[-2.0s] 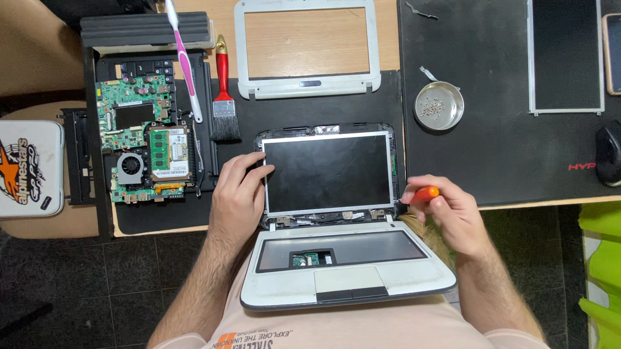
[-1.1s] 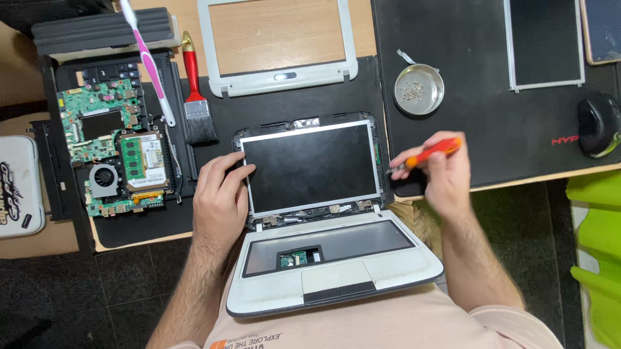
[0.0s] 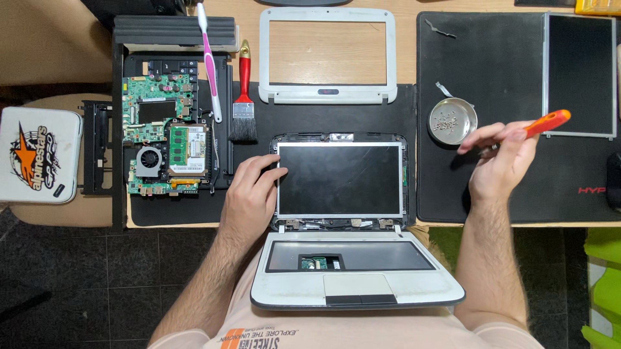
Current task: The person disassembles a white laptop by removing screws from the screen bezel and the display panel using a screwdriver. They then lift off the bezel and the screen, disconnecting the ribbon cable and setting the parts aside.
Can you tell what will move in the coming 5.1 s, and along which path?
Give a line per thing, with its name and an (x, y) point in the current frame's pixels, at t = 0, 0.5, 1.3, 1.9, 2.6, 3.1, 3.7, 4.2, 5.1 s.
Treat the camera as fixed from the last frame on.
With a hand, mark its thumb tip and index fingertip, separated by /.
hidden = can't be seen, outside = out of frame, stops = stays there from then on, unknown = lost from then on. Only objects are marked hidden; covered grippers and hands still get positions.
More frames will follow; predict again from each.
orange-red screwdriver: (534, 129) (453, 149) (416, 150) (423, 144) (467, 174) (460, 200) (465, 213) (450, 215) (405, 193)
silver-edged LCD panel: (340, 179) (340, 179) (343, 181) (344, 181) (349, 192) (356, 208) (357, 224) (349, 242) (345, 247)
left hand: (269, 179)/(283, 169) (270, 180)/(287, 171) (305, 159)/(304, 144) (315, 151)/(304, 146) (287, 202)/(289, 179) (282, 217)/(293, 209) (283, 220)/(294, 218) (282, 229)/(294, 230) (358, 207)/(356, 209)
right hand: (523, 132)/(503, 134) (447, 153)/(432, 171) (409, 150)/(402, 148) (417, 147)/(400, 145) (418, 197)/(450, 185) (407, 219)/(442, 214) (410, 223)/(442, 227) (404, 231)/(438, 234) (383, 211)/(393, 187)

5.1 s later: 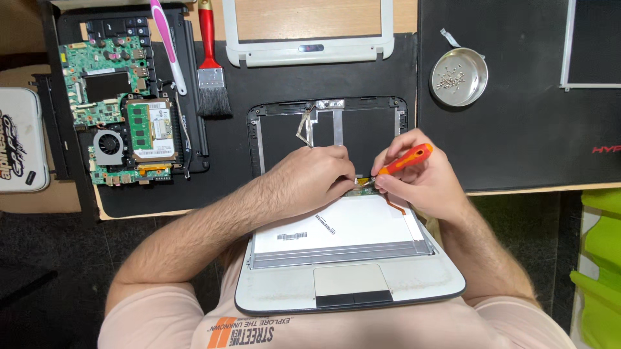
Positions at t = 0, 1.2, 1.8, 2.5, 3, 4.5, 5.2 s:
orange-red screwdriver: (402, 163) (395, 161) (454, 174) (424, 164) (415, 125) (416, 110) (416, 110)
silver-edged LCD panel: (337, 226) (337, 225) (335, 223) (342, 179) (319, 149) (563, 24) (540, 20)
left hand: (349, 181)/(348, 183) (350, 179)/(347, 181) (266, 197)/(285, 194) (263, 189)/(270, 183) (245, 184)/(252, 181) (250, 137)/(254, 142) (259, 142)/(260, 152)
right hand: (377, 184)/(388, 157) (372, 175)/(398, 147) (424, 177)/(433, 184) (406, 178)/(402, 170) (400, 126)/(398, 115) (577, 93)/(596, 75) (570, 89)/(540, 101)

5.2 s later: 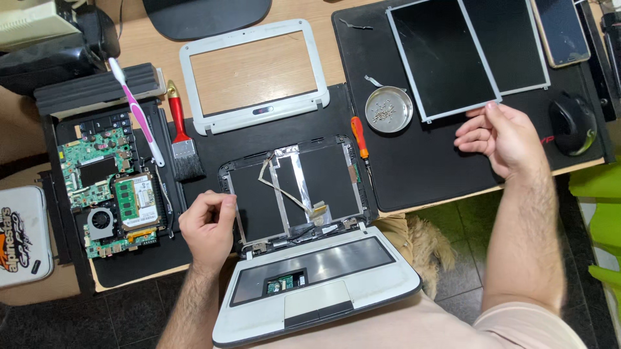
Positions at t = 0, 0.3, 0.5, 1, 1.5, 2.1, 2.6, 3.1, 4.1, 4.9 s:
orange-red screwdriver: (361, 143) (361, 143) (361, 143) (361, 143) (361, 143) (361, 143) (361, 143) (361, 143) (386, 150) (396, 181)
silver-edged LCD panel: (443, 56) (443, 56) (443, 56) (435, 61) (431, 54) (432, 52) (425, 53) stops
left hand: (229, 196)/(232, 204) (231, 197)/(233, 205) (231, 198)/(233, 205) (230, 196)/(234, 201) (232, 196)/(235, 201) (232, 197)/(235, 201) (233, 198)/(234, 212) (232, 197)/(230, 218) (219, 211)/(213, 221) (233, 244)/(211, 212)
right hand: (487, 103)/(469, 116) (480, 106)/(470, 126) (477, 108)/(480, 135) (412, 133)/(455, 98) (413, 120)/(444, 90) (413, 116)/(444, 87) (391, 158)/(395, 155) (371, 156)/(377, 151) (389, 154)/(378, 171) (408, 182)/(392, 200)

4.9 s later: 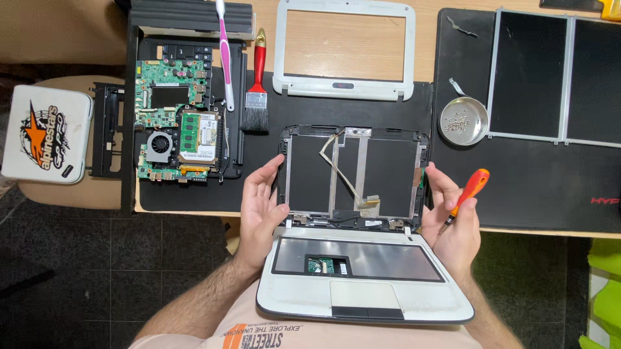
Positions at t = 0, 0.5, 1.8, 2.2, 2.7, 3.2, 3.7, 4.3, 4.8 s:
orange-red screwdriver: (466, 195) (481, 190) (481, 152) (466, 185) (460, 177) (426, 166) (409, 145) (421, 145) (452, 165)
white laptop: (350, 235) (354, 228) (348, 180) (347, 178) (348, 155) (351, 148) stops
left hand: (288, 206)/(273, 169) (286, 206)/(272, 170) (270, 143)/(265, 120) (276, 178)/(266, 140) (283, 179)/(267, 132) (305, 174)/(280, 127) (340, 176)/(291, 119) (336, 174)/(289, 120) (316, 187)/(319, 167)
right hand: (476, 199)/(450, 212) (494, 195)/(460, 207) (485, 158)/(457, 163) (472, 192)/(441, 196) (464, 183)/(437, 183) (426, 177)/(437, 136) (401, 156)/(401, 162) (415, 155)/(409, 163) (423, 165)/(430, 154)

